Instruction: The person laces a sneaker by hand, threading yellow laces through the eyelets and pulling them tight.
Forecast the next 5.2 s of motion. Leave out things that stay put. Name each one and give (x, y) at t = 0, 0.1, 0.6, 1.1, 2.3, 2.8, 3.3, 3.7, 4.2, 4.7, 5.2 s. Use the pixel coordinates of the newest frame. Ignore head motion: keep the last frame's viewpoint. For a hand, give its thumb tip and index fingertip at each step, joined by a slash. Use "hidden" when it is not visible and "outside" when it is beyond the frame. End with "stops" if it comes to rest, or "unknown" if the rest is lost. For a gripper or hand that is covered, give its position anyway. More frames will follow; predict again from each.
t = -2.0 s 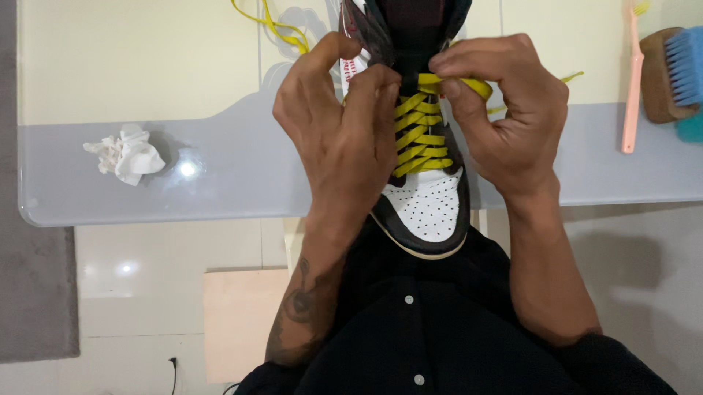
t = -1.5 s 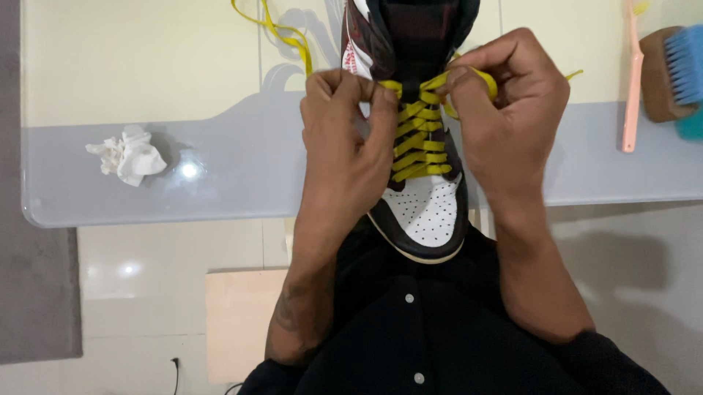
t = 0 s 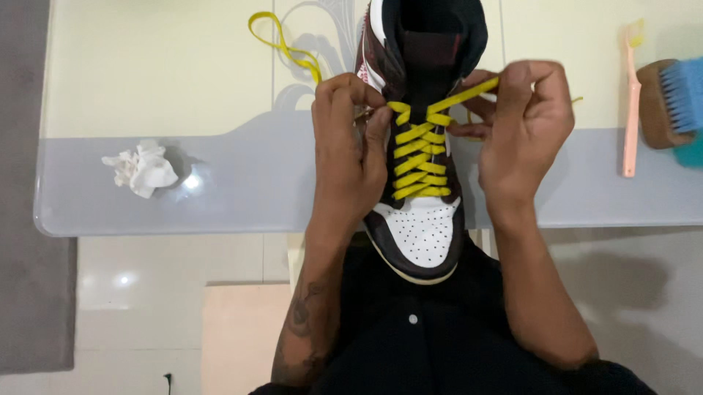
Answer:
black and white high-top sneaker: (417, 140) (416, 140) (417, 141) (419, 141) (415, 139) (420, 142) (415, 145) (414, 144) (414, 144) (408, 145) (397, 148)
left hand: (376, 106)/(377, 105) (371, 107)/(375, 109) (352, 84)/(355, 93) (370, 96)/(372, 110) (397, 80)/(367, 78) (382, 91)/(373, 80) (349, 132)/(350, 123) (376, 149)/(379, 141) (283, 125)/(293, 106) (239, 189)/(272, 132) (309, 116)/(319, 113)
right hand: (517, 67)/(503, 79) (511, 58)/(499, 71) (504, 45)/(491, 68) (455, 110)/(457, 108) (453, 58)/(456, 53) (482, 73)/(470, 64) (468, 80)/(469, 35) (413, 125)/(404, 121) (482, 120)/(483, 102) (461, 160)/(418, 152) (423, 170)/(414, 143)

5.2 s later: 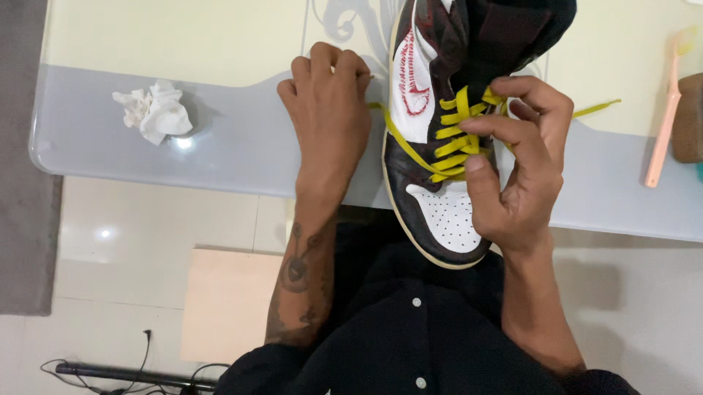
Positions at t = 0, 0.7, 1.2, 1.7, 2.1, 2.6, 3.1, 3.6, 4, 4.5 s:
black and white high-top sneaker: (453, 123) (459, 120) (461, 121) (458, 121) (461, 123) (469, 121) stops
left hand: (345, 83)/(357, 81) (415, 80)/(417, 79) (416, 67)/(424, 78) (421, 68)/(421, 80) (421, 76)/(424, 83) (435, 73)/(440, 78) (436, 74)/(441, 77) (427, 67)/(430, 77) (432, 68)/(433, 78) (435, 73)/(438, 73)
right hand: (477, 151)/(469, 121) (506, 111)/(487, 89) (501, 90)/(472, 56) (481, 76)/(463, 61) (477, 75)/(464, 57) (479, 75)/(460, 72) (488, 81)/(469, 66) (489, 81)/(464, 59) (493, 85)/(461, 62) (495, 68)/(472, 71)

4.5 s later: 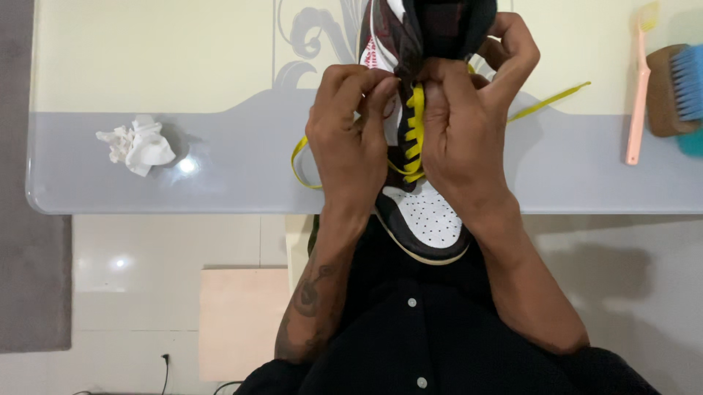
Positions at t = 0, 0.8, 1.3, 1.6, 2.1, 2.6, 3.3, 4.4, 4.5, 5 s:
black and white high-top sneaker: (423, 123) (421, 122) (426, 123) (426, 120) (408, 126) (407, 128) (406, 126) (415, 124) (415, 124) (409, 123)
yellow shoelace: (414, 132) (413, 131) (418, 132) (419, 128) (399, 133) (401, 133) (401, 136) (421, 128) (414, 131) (413, 129)
left hand: (385, 83)/(388, 83) (385, 76)/(386, 88) (414, 78)/(393, 84) (392, 75)/(380, 102) (371, 74)/(372, 112) (373, 74)/(375, 115) (375, 75)/(370, 112) (367, 94)/(376, 113) (358, 94)/(364, 118) (351, 95)/(362, 113)
right hand: (439, 73)/(421, 77) (429, 77)/(416, 69) (441, 85)/(419, 76) (445, 101)/(419, 71) (412, 85)/(405, 61) (429, 95)/(420, 66) (411, 75)/(409, 85) (471, 89)/(456, 67) (443, 74)/(425, 58) (450, 76)/(456, 75)

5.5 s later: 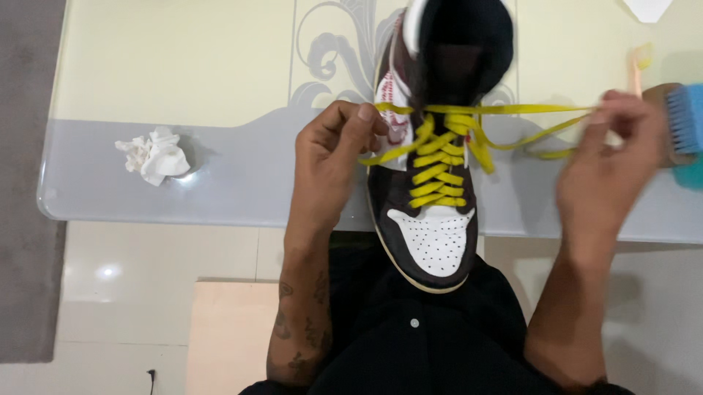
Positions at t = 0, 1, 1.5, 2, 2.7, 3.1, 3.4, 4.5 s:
black and white high-top sneaker: (432, 147) (445, 145) (449, 148) (450, 147) (460, 146) (459, 148) (460, 146) (464, 142)
yellow shoelace: (438, 154) (439, 154) (454, 158) (455, 157) (462, 155) (464, 158) (465, 156) (467, 151)
left hand: (367, 106)/(378, 135) (387, 125)/(358, 87) (414, 131)/(392, 86) (410, 127)/(413, 106) (419, 121)/(417, 104) (439, 128)/(421, 99) (420, 122)/(420, 98) (477, 173)/(418, 71)
right hand: (606, 114)/(605, 101) (475, 105)/(468, 104) (600, 103)/(602, 105) (592, 124)/(599, 117) (538, 107)/(538, 111) (583, 93)/(566, 104) (578, 95)/(569, 99) (489, 65)/(493, 62)

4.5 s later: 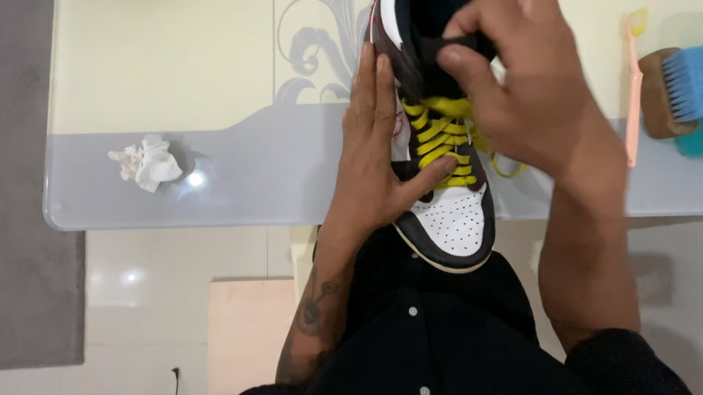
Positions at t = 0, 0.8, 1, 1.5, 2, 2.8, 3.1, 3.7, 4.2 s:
black and white high-top sneaker: (437, 132) (434, 124) (437, 124) (446, 121) (447, 123) (448, 122) (446, 119) (444, 120) (455, 119)
yellow shoelace: (442, 140) (437, 130) (439, 128) (448, 126) (450, 126) (454, 128) (454, 128) (447, 124) (460, 124)
left hand: (455, 162)/(384, 65) (449, 144)/(382, 60) (450, 143)/(390, 62) (448, 132)/(406, 62) (442, 131)/(404, 66) (431, 121)/(415, 72) (428, 119)/(411, 70) (436, 132)/(413, 71) (461, 117)/(414, 54)
right hand: (455, 53)/(458, 49) (478, 98)/(486, 102) (499, 62)/(491, 79) (559, 67)/(558, 80) (549, 95)/(543, 120) (473, 43)/(480, 21) (490, 46)/(485, 35) (485, 97)/(490, 103) (526, 24)/(512, 41)

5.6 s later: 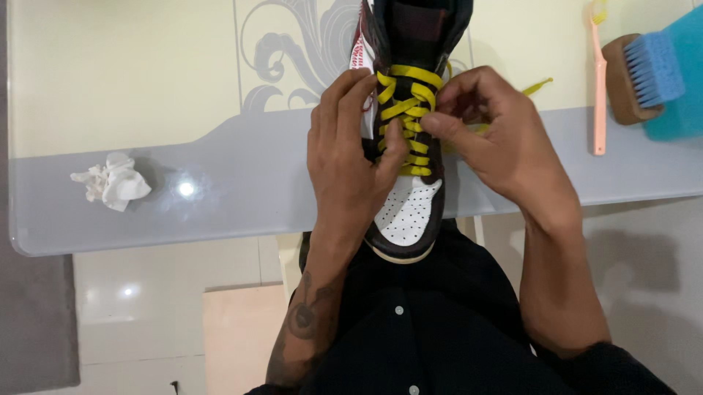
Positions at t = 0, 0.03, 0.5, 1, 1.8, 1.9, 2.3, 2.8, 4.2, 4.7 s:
left hand: (393, 123)/(373, 82) (394, 123)/(372, 81) (401, 117)/(371, 81) (396, 118)/(374, 81) (409, 91)/(420, 58) (414, 90)/(426, 62) (350, 100)/(352, 102) (254, 141)/(252, 109) (266, 100)/(274, 83) (409, 99)/(414, 71)
right hand: (430, 115)/(442, 103) (424, 119)/(439, 105) (454, 82)/(451, 110) (512, 28)/(505, 61) (481, 88)/(489, 75) (481, 108)/(489, 89) (473, 152)/(474, 124) (475, 138)/(480, 140) (505, 74)/(501, 89) (543, 56)/(535, 78)

